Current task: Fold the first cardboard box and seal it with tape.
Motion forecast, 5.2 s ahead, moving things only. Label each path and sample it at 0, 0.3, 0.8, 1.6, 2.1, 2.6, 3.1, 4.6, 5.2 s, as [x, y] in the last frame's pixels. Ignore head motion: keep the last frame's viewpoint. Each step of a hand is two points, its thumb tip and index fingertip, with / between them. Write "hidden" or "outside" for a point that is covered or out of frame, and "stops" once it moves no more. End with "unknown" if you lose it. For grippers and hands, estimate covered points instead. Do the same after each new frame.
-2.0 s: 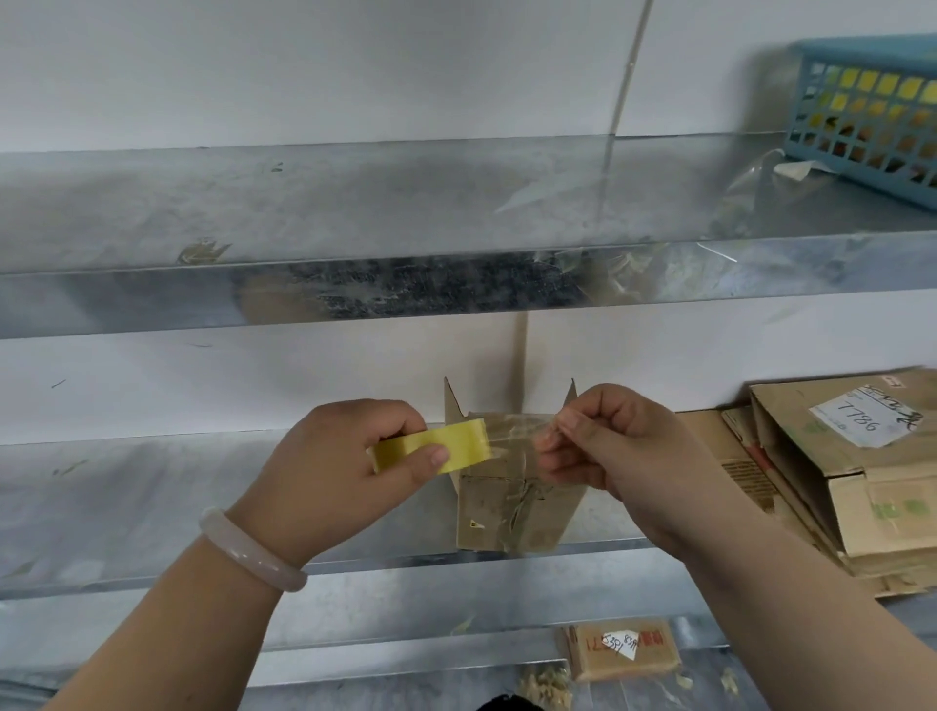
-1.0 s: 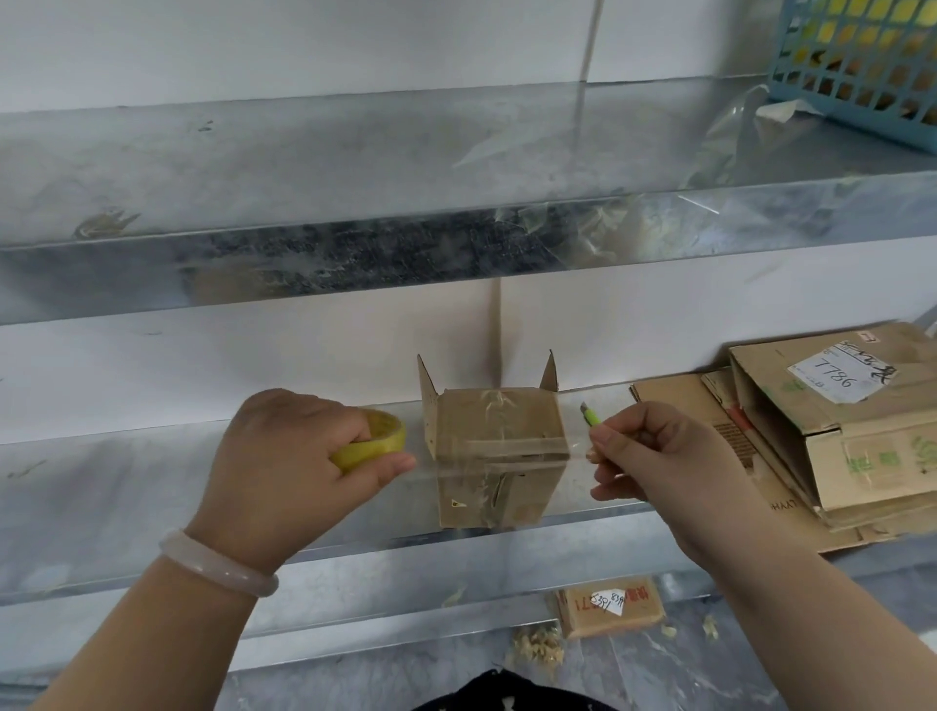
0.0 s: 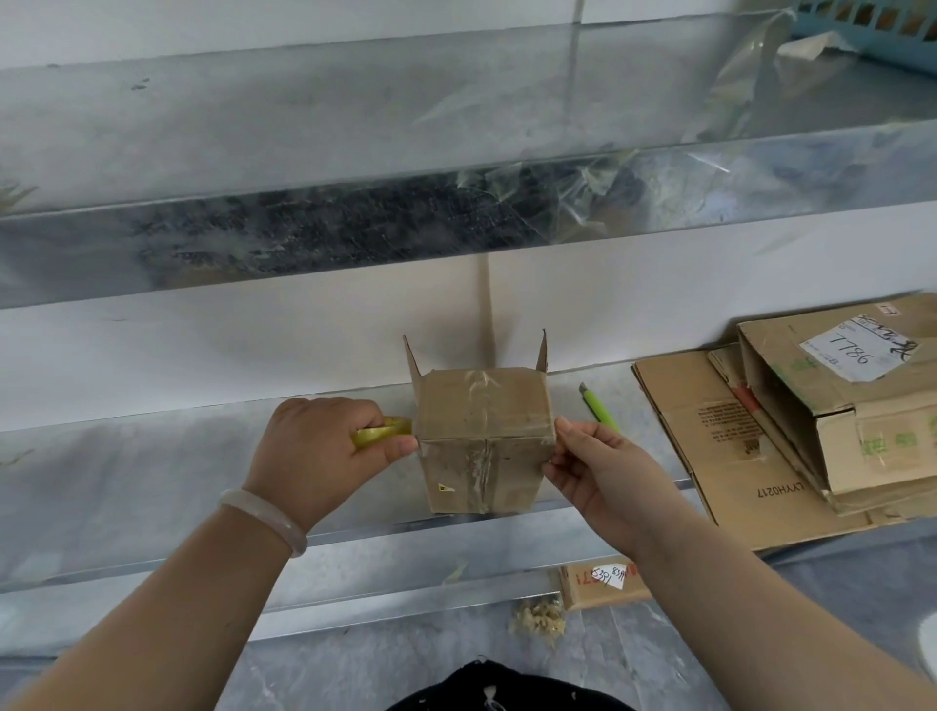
small brown cardboard box: [483, 432] [484, 433] [482, 435] [462, 428] [453, 425] [451, 425] [452, 424] [490, 423] [490, 423]
yellow tape roll: [378, 431] [382, 436] [378, 433] [377, 433] [375, 433] [368, 433] [362, 433] [373, 465] [381, 478]
green utility knife: [600, 412] [600, 412] [600, 412] [600, 412] [600, 412] [600, 412] [600, 412] [591, 406] [391, 463]
left hand: [411, 433]/[368, 449] [410, 435]/[371, 454] [404, 430]/[361, 450] [410, 427]/[364, 449] [408, 425]/[363, 449] [395, 420]/[404, 399] [403, 446]/[409, 400] [401, 448]/[401, 439] [403, 452]/[404, 449]
right hand: [555, 424]/[556, 435] [551, 429]/[546, 431] [565, 437]/[554, 413] [447, 445]/[455, 399] [447, 428]/[438, 391] [442, 422]/[436, 395] [442, 421]/[436, 392] [604, 447]/[585, 446] [434, 532]/[409, 444]

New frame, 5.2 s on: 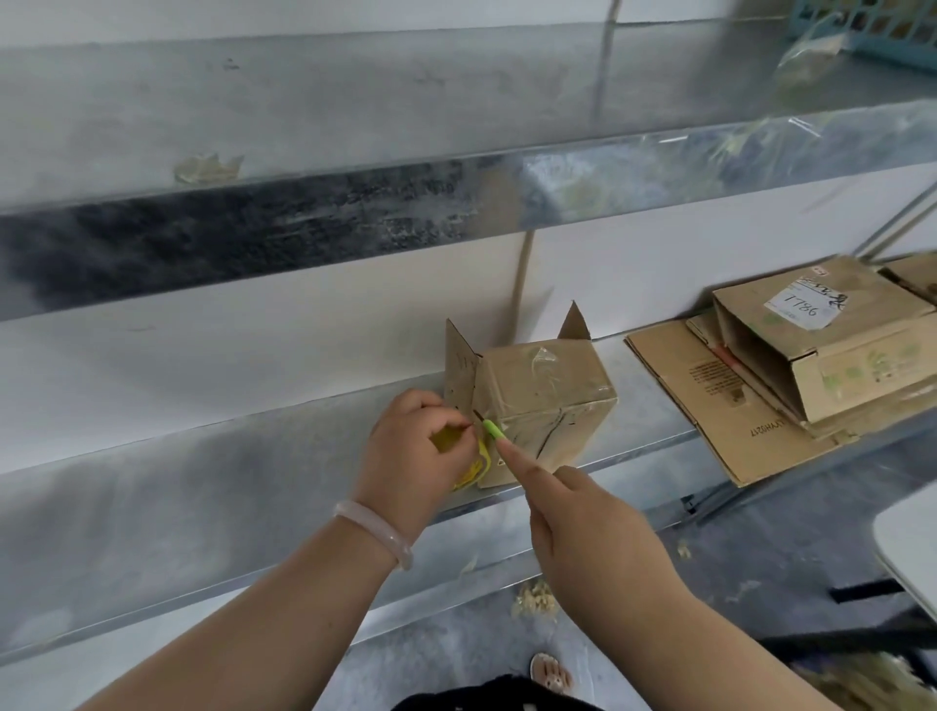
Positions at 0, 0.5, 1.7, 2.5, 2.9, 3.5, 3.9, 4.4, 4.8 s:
small brown cardboard box: [530, 403] [530, 403] [530, 403] [563, 375] [561, 374] [570, 368] [578, 369] [580, 382] [596, 377]
yellow tape roll: [461, 454] [463, 460] hidden [389, 474] stops
green utility knife: [493, 431] [494, 420] [667, 370] [726, 370] stops
left hand: [473, 429]/[472, 427] [470, 414]/[472, 420] [412, 436]/[409, 449] [556, 362]/[473, 343] [497, 370]/[477, 345] [514, 372]/[478, 345] [538, 364]/[483, 351] [456, 372]/[464, 361] [454, 413]/[477, 395]
right hand: [530, 493]/[506, 411] [533, 479]/[509, 398] [673, 411]/[662, 383] [592, 349]/[582, 319] [595, 339]/[567, 343] [593, 352]/[567, 333] [571, 348]/[551, 349] [588, 382]/[578, 332] [605, 421]/[607, 349]

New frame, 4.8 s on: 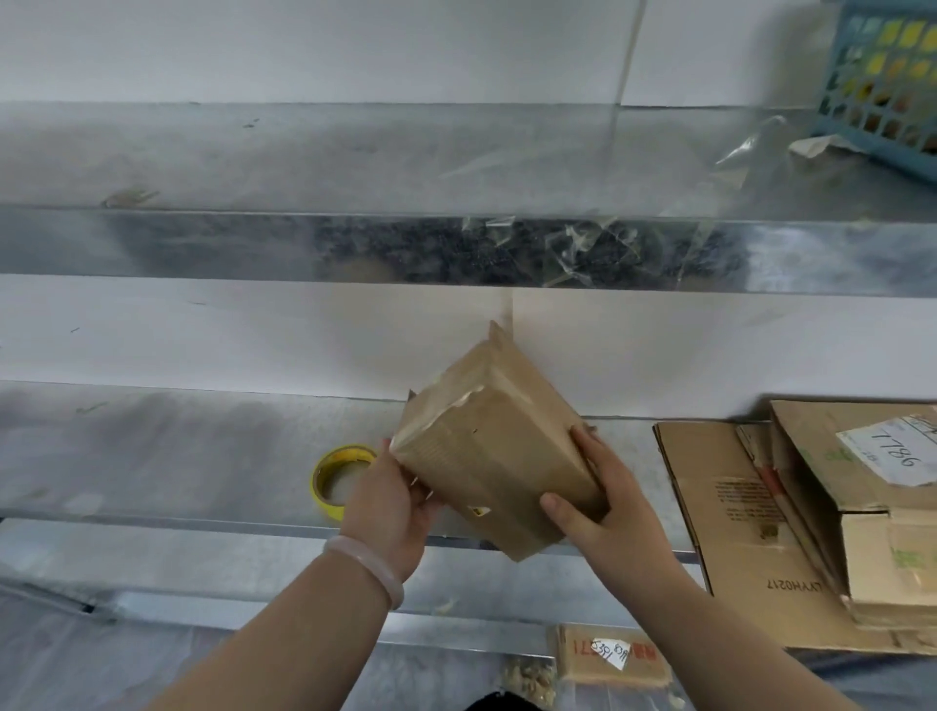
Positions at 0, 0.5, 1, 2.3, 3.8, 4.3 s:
small brown cardboard box: [495, 444] [487, 437] [485, 417] [456, 414] stops
yellow tape roll: [346, 481] [346, 481] [346, 481] [371, 410] [382, 404] [369, 413]
left hand: [401, 442]/[430, 432] [419, 417]/[396, 391] [412, 450]/[421, 460] [333, 414]/[353, 409] [370, 391]/[357, 405] [356, 414]/[334, 417]
right hand: [536, 499]/[568, 426] [523, 481]/[557, 391] [525, 451]/[519, 394] [364, 416]/[370, 384] [429, 378]/[420, 388] [504, 394]/[489, 395]

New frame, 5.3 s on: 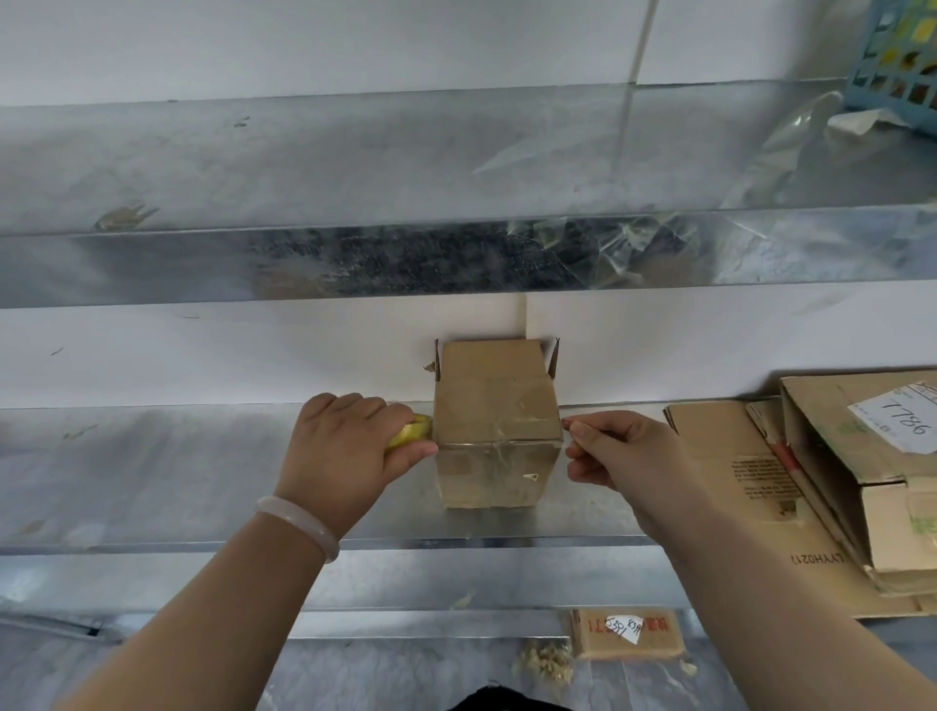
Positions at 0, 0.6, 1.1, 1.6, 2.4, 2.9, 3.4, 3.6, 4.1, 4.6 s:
small brown cardboard box: [495, 422] [495, 422] [495, 422] [481, 419] [470, 413] [469, 414] [474, 415] [477, 416] [496, 417] [496, 417]
yellow tape roll: [407, 431] [414, 431] [408, 434] [404, 429] [387, 424] [368, 426] [356, 425] [363, 432] [387, 432] [377, 444]
green utility knife: [653, 506] [653, 506] [653, 506] [653, 506] [653, 506] [653, 506] [653, 506] [653, 506] [653, 506] [627, 455]
left hand: [433, 435]/[401, 428] [434, 432]/[404, 433] [431, 435]/[406, 436] [435, 431]/[410, 435] [426, 435]/[424, 417] [410, 444]/[418, 413] [400, 449]/[397, 414] [400, 444]/[405, 425] [413, 434]/[417, 437] [410, 439]/[414, 435]
right hand: [575, 427]/[564, 429] [549, 440]/[540, 455] [532, 415]/[517, 381] [501, 440]/[497, 396] [448, 430]/[449, 404] [450, 428]/[452, 402] [452, 427]/[454, 402] [452, 428]/[454, 403] [620, 447]/[645, 419] [623, 481]/[624, 472]

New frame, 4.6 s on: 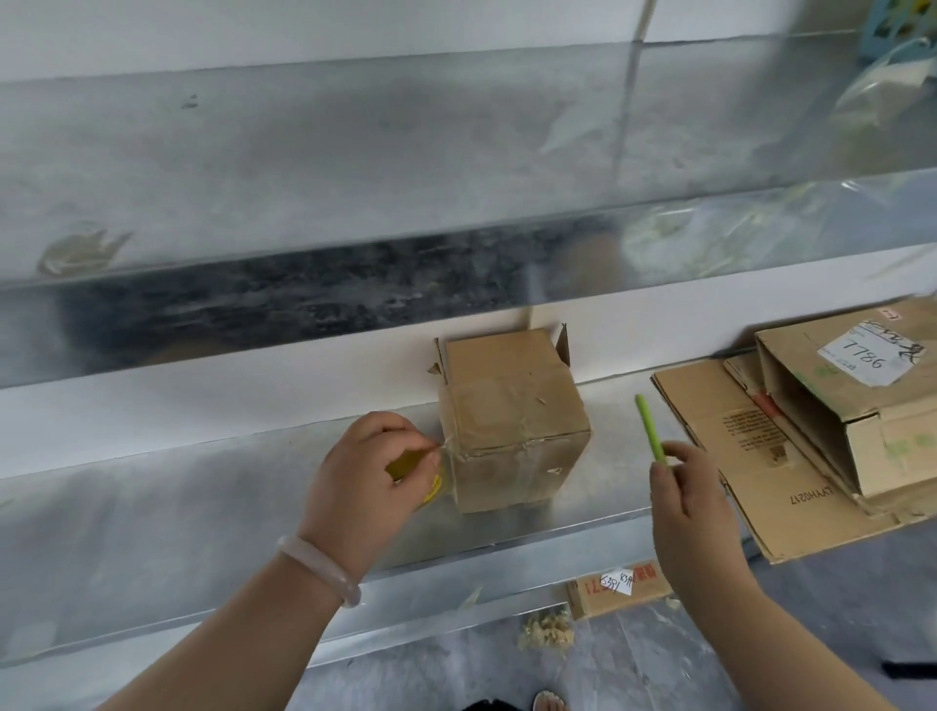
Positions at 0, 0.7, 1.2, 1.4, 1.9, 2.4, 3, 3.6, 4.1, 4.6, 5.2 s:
small brown cardboard box: [509, 419] [509, 419] [509, 419] [509, 419] [509, 419] [509, 419] [518, 404] [518, 410] [522, 416] [527, 463] [502, 486]
yellow tape roll: [416, 474] [422, 465] [402, 450] [410, 461] [371, 489] [337, 513] stops
green utility knife: [651, 432] [446, 457] [475, 464] [448, 464] [638, 417] [634, 465] stops
left hand: [433, 456]/[435, 450] [438, 455]/[435, 452] [409, 431]/[405, 434] [408, 439]/[409, 442] [359, 475]/[364, 476] [399, 476]/[397, 451] [513, 406]/[452, 370] [490, 419]/[449, 382] [492, 433]/[455, 382] [416, 456]/[423, 434] [443, 485]/[400, 450]
right hand: [654, 460]/[649, 450] [489, 535]/[469, 461] [520, 545]/[487, 450] [503, 541]/[463, 459] [654, 450]/[645, 412] [632, 433]/[631, 385] [540, 398]/[550, 369] [572, 408]/[559, 371] [583, 405]/[559, 375] [566, 440]/[593, 347] [545, 455]/[556, 392]

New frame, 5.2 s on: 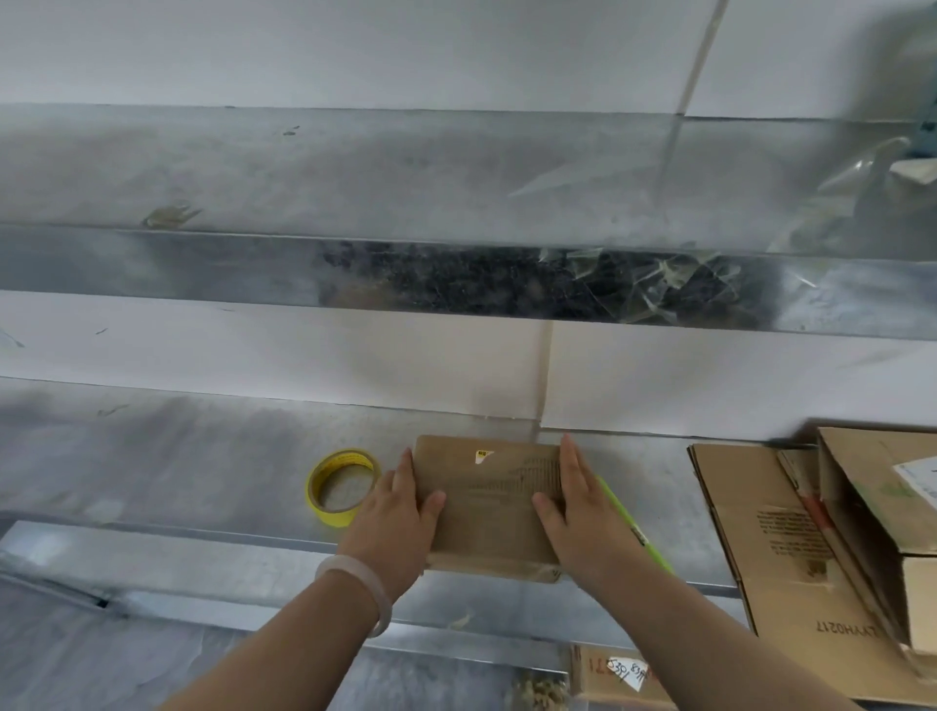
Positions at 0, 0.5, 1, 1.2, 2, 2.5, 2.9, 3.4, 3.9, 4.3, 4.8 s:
small brown cardboard box: [490, 506] [488, 499] [490, 503] [490, 502] [491, 506] [495, 510] [484, 498] [496, 482] [497, 498] [498, 485] [389, 462]
left hand: [433, 485]/[408, 445] [479, 492]/[463, 438] [473, 486]/[470, 447] [470, 492]/[455, 436] [461, 464]/[429, 421] [452, 464]/[416, 447] [422, 465]/[382, 425] [391, 520]/[407, 470] [465, 549]/[420, 471] [394, 480]/[401, 498] [249, 484]/[262, 475]
right hand: [536, 488]/[566, 431] [502, 492]/[536, 436] [511, 482]/[533, 434] [515, 482]/[548, 433] [518, 467]/[567, 432] [537, 467]/[574, 449] [589, 444]/[584, 428] [599, 492]/[576, 482] [519, 537]/[548, 470] [613, 479]/[607, 472] [508, 458]/[503, 436]

